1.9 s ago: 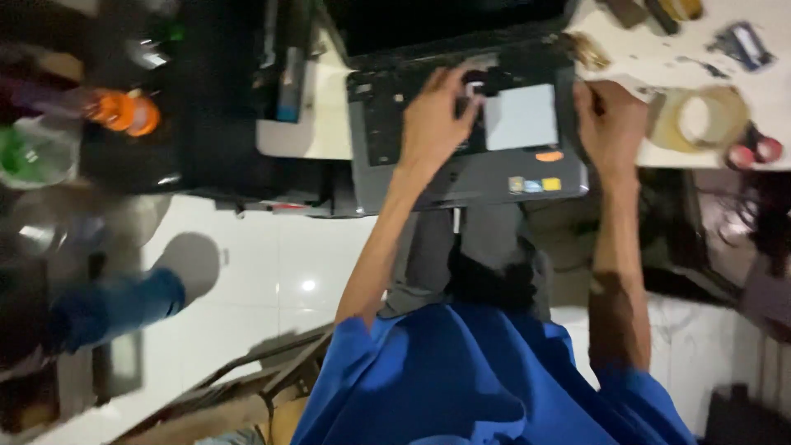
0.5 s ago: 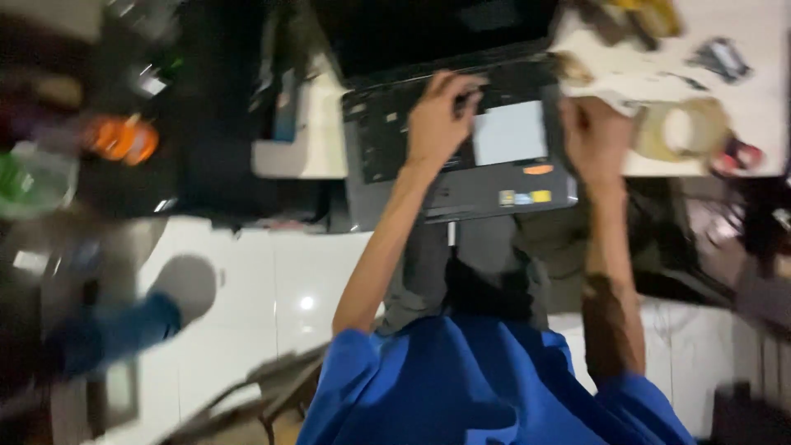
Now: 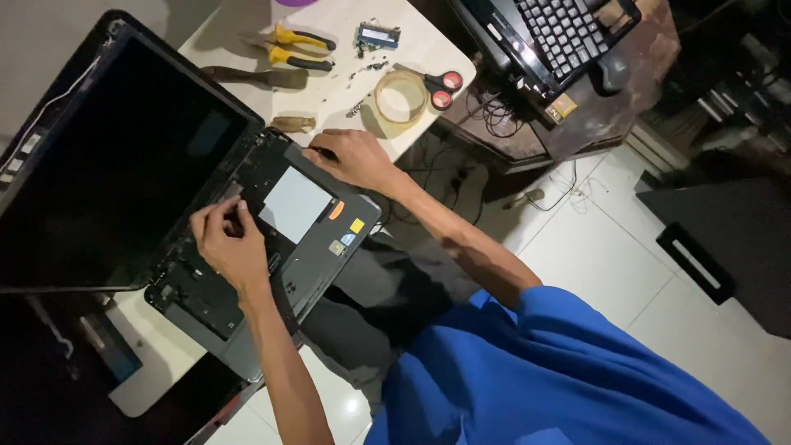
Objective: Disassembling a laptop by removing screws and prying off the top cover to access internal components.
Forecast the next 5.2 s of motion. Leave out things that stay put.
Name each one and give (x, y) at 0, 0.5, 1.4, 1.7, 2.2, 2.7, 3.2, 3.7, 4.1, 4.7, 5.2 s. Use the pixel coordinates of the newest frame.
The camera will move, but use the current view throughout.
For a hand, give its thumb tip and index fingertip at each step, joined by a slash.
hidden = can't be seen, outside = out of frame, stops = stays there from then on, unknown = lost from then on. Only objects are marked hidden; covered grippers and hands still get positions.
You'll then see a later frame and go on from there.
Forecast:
left hand: (239, 203)/(238, 198) (234, 205)/(233, 201) (236, 203)/(232, 205) (237, 204)/(234, 206) (237, 203)/(234, 204) (239, 203)/(236, 206) (239, 202)/(236, 205) (240, 203)/(234, 205) (235, 204)/(232, 204) (163, 264)/(137, 252) (171, 334)/(162, 324)
right hand: (308, 151)/(312, 153) (307, 155)/(312, 154) (310, 155)/(314, 155) (311, 155)/(316, 156) (310, 155)/(316, 155) (310, 153)/(316, 154) (310, 153)/(317, 154) (312, 156)/(316, 156) (305, 150)/(312, 158) (304, 154)/(325, 158) (310, 147)/(333, 155)

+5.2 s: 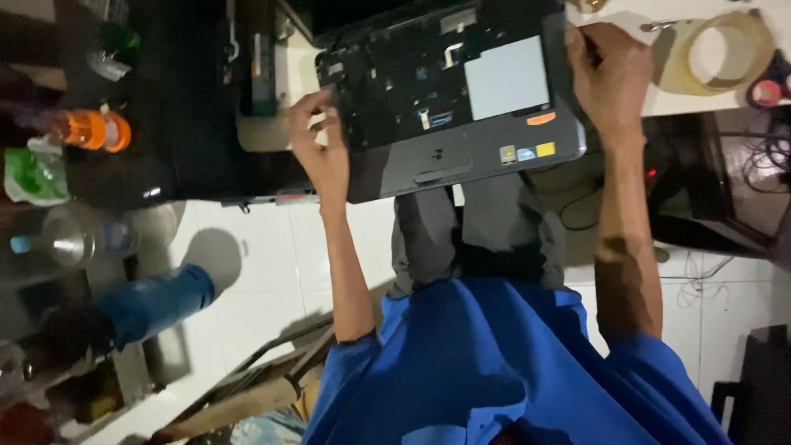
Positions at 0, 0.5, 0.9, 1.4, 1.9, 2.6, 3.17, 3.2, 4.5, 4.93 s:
left hand: (330, 110)/(327, 95) (376, 179)/(345, 137) (397, 203)/(358, 153) (413, 130)/(411, 101) (407, 116)/(419, 98) (410, 106)/(415, 98) (411, 106)/(415, 103) (410, 107)/(416, 102) (335, 115)/(338, 97) (354, 141)/(355, 121)
right hand: (576, 29)/(585, 58) (575, 29)/(593, 67) (576, 32)/(595, 66) (577, 29)/(594, 68) (577, 28)/(592, 65) (576, 28)/(592, 65) (573, 32)/(596, 70) (573, 30)/(595, 68) stops

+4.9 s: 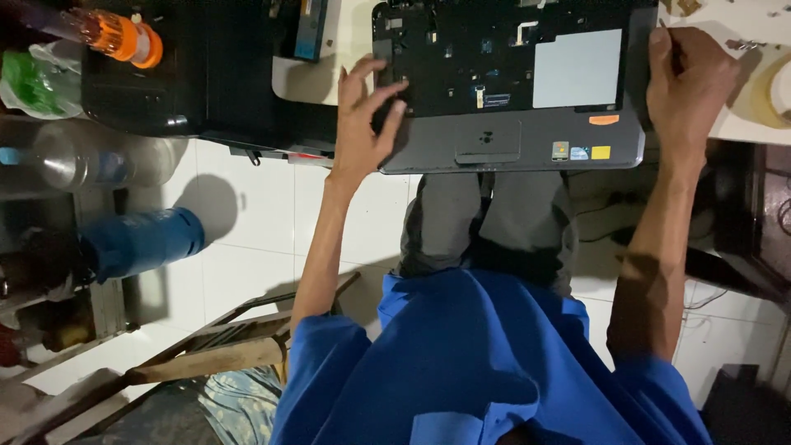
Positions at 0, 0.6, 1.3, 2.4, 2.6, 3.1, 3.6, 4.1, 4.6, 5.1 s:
black laptop with keyboard removed: (509, 79) (509, 79) (511, 48) (513, 33) (509, 26) (515, 10) (518, 30) (527, 32) (542, 43) (542, 26)
left hand: (403, 103)/(408, 82) (456, 140)/(455, 93) (415, 161)/(396, 114) (394, 137)/(385, 101) (388, 133)/(381, 94) (379, 146)/(372, 106) (379, 159)/(372, 127) (368, 156)/(377, 114) (373, 171)/(382, 118) (362, 121)/(368, 75)
right hand: (662, 27)/(666, 68) (668, 26)/(672, 69) outside (640, 107)/(656, 70) (643, 111)/(655, 67) (632, 138)/(659, 84) (671, 136)/(698, 89) (705, 91)/(723, 56) (732, 65)/(742, 31) (744, 18)/outside

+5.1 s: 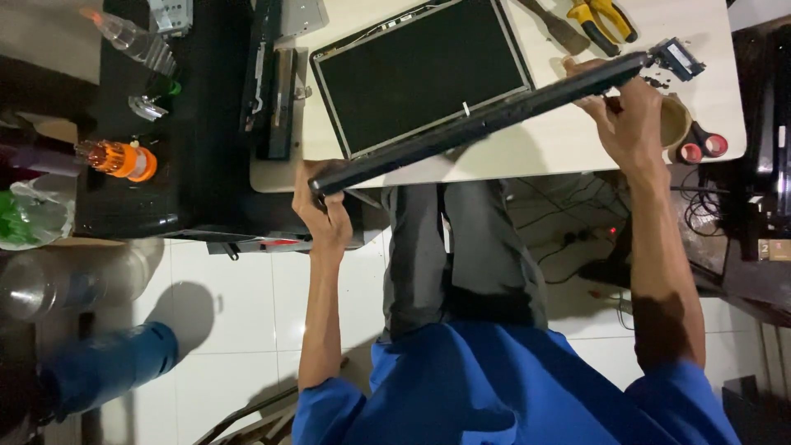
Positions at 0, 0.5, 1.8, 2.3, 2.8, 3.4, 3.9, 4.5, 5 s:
black laptop with keyboard removed: (451, 114) (446, 89) (432, 82) (433, 93) (437, 93) (438, 93) (438, 96) stops
left hand: (333, 194)/(333, 162) (320, 156)/(327, 149) (301, 83)/(311, 102) (302, 86)/(317, 99) (346, 126)/(317, 100) (376, 147)/(353, 124) (365, 144)/(356, 128) (361, 141)/(361, 136) (372, 144)/(365, 134)
right hand: (580, 93)/(579, 69) (574, 73)/(578, 49) (553, 7)/(558, 12) unknown

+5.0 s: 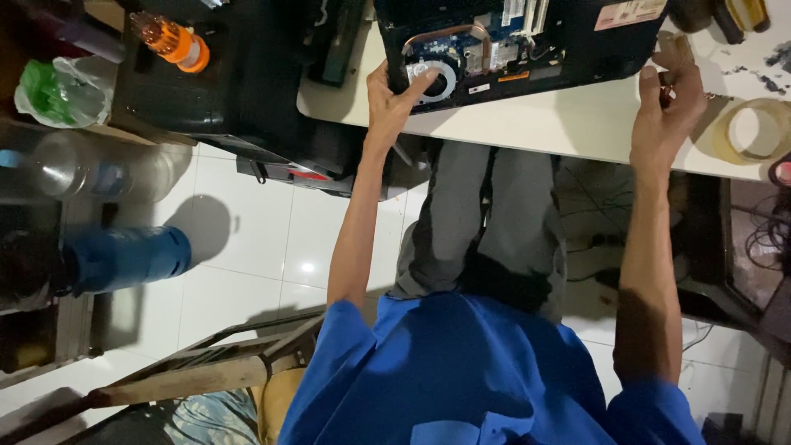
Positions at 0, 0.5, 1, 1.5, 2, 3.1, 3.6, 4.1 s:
black laptop with keyboard removed: (517, 42) (516, 45) (516, 45) (516, 45) (511, 63) (502, 76) (497, 77) (486, 68)
left hand: (433, 76)/(428, 64) (435, 97)/(383, 46) (431, 89)/(414, 57) (424, 96)/(401, 65) (412, 115)/(385, 82) (398, 96)/(409, 97) (398, 97)/(410, 100) (397, 84)/(406, 91)
right hand: (653, 73)/(653, 60) (649, 71)/(653, 56) (650, 70)/(651, 59) (650, 71)/(650, 63) (649, 76)/(646, 70) (646, 50)/(639, 38) (650, 43)/(649, 26) unknown

